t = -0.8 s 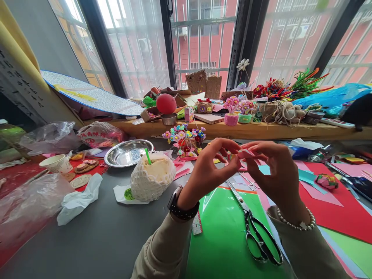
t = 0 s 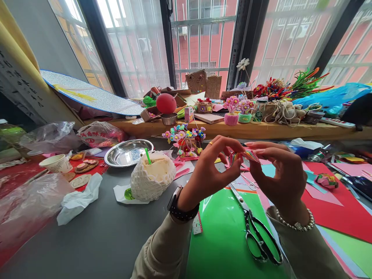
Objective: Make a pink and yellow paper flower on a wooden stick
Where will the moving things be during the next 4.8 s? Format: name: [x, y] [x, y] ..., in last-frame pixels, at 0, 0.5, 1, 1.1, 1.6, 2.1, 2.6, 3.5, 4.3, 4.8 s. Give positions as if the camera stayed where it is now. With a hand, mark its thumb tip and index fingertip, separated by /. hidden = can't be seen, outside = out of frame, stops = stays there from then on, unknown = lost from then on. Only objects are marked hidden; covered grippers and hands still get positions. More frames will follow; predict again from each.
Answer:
pink and yellow folded paper flower: [242, 156] [241, 158] [241, 161] [240, 162] [231, 173] [228, 170] [230, 169] [230, 177] [232, 176] [234, 179]
left hand: [242, 162]/[243, 154] [243, 165]/[245, 159] [245, 168]/[241, 163] [243, 168]/[239, 162] [243, 169]/[232, 160] [241, 168]/[230, 159] [240, 170]/[234, 162] [238, 173]/[234, 166] [239, 172]/[233, 164] [240, 171]/[233, 165]
right hand: [248, 163]/[255, 156] [246, 165]/[254, 157] [248, 163]/[250, 156] [247, 163]/[248, 158] [246, 167]/[252, 169] [241, 167]/[241, 163] [241, 168]/[241, 163] stops

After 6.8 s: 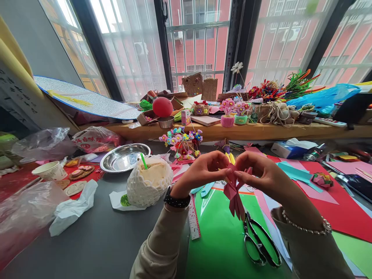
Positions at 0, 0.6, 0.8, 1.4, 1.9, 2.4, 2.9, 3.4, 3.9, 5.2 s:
pink and yellow folded paper flower: [232, 184] [233, 186] [233, 186] [233, 182] [231, 182] [229, 179] [226, 178] [227, 181] [226, 179] [220, 176]
left hand: [234, 173]/[230, 167] [237, 179]/[229, 168] [237, 178]/[229, 167] [234, 172]/[229, 164] [233, 171]/[227, 165] [235, 171]/[227, 165] [234, 170]/[228, 166] [232, 166]/[227, 161] [229, 163]/[229, 162] [223, 162]/[224, 157]
right hand: [233, 173]/[235, 171] [233, 174]/[236, 171] [234, 173]/[237, 170] [234, 169]/[237, 167] [234, 169]/[235, 166] [233, 169]/[235, 167] [233, 167]/[233, 166] [235, 167]/[234, 163] [234, 169]/[234, 168] [230, 168]/[225, 167]

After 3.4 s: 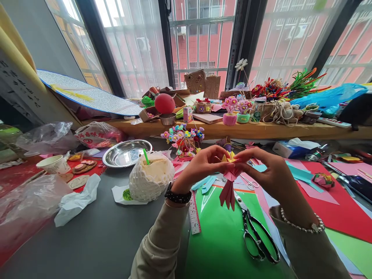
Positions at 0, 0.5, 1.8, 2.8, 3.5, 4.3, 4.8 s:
pink and yellow folded paper flower: [229, 178] [228, 175] [222, 173] [223, 170] [226, 168] stops
left hand: [235, 163]/[230, 158] [232, 160]/[232, 160] [226, 159]/[226, 155] [226, 155]/[227, 156] [230, 155]/[231, 159] [227, 154]/[230, 154] [226, 154]/[228, 155]
right hand: [237, 165]/[236, 161] [237, 166]/[237, 165] [232, 165]/[227, 164] [231, 164]/[226, 157] [235, 159]/[231, 155] [232, 166]/[227, 158] [232, 166]/[228, 160]

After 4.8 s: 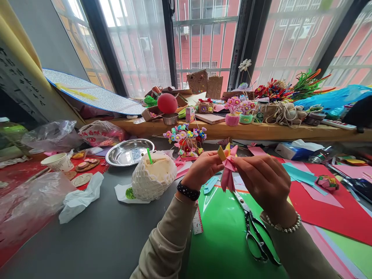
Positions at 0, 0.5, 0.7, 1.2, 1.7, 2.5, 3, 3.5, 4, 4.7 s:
pink and yellow folded paper flower: [228, 166] [230, 167] [230, 166] [231, 165] [231, 167] [230, 167] [233, 156] [239, 158] [240, 160] [243, 159]
left hand: [230, 155]/[232, 156] [234, 156]/[236, 158] [234, 156]/[236, 156] [235, 155]/[234, 155] [235, 155]/[236, 155] [236, 157]/[238, 158] [228, 150]/[227, 146] [237, 159]/[235, 154] [240, 162]/[238, 147] [242, 163]/[247, 156]
right hand: [235, 167]/[232, 160] [237, 162]/[233, 157] [237, 161]/[234, 155] [239, 161]/[238, 160] [238, 164]/[236, 162] [238, 164]/[233, 159] [243, 159]/[241, 147] [250, 158]/[248, 160] [249, 159]/[246, 158] [252, 157]/[249, 157]

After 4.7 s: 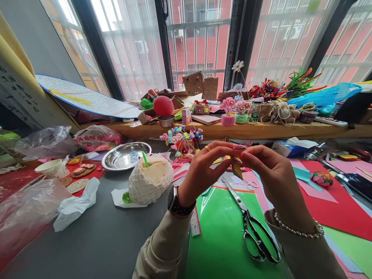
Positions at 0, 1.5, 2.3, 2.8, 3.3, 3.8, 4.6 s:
pink and yellow folded paper flower: [236, 159] [236, 155] [236, 165] [232, 159] [235, 157] [238, 157] [238, 150]
left hand: [235, 163]/[239, 156] [232, 154]/[226, 151] [234, 156]/[229, 146] [234, 158]/[233, 152] [235, 155]/[236, 151] [239, 158]/[240, 154] [240, 158]/[233, 151]
right hand: [244, 157]/[242, 157] [254, 151]/[243, 153] [244, 159]/[239, 157] [242, 159]/[240, 151] [245, 157]/[247, 160] [243, 159]/[244, 148] [244, 157]/[242, 146]

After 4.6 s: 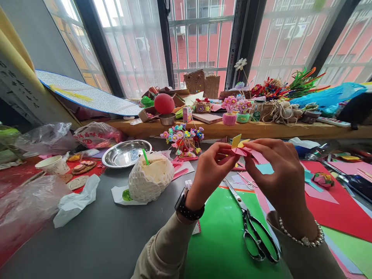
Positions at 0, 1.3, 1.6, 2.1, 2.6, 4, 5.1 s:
pink and yellow folded paper flower: [239, 149] [238, 153] [237, 152] [235, 152] [236, 151] [232, 151] [237, 153]
left hand: [242, 158]/[235, 150] [239, 161]/[238, 154] [235, 159]/[235, 145] [232, 155]/[235, 155] [233, 155]/[236, 155] [232, 150]/[228, 149] [233, 163]/[234, 146]
right hand: [246, 156]/[244, 145] [245, 158]/[240, 152] [243, 159]/[238, 153] [241, 159]/[235, 154] [243, 158]/[236, 152] [238, 162]/[235, 160] [248, 156]/[248, 151]

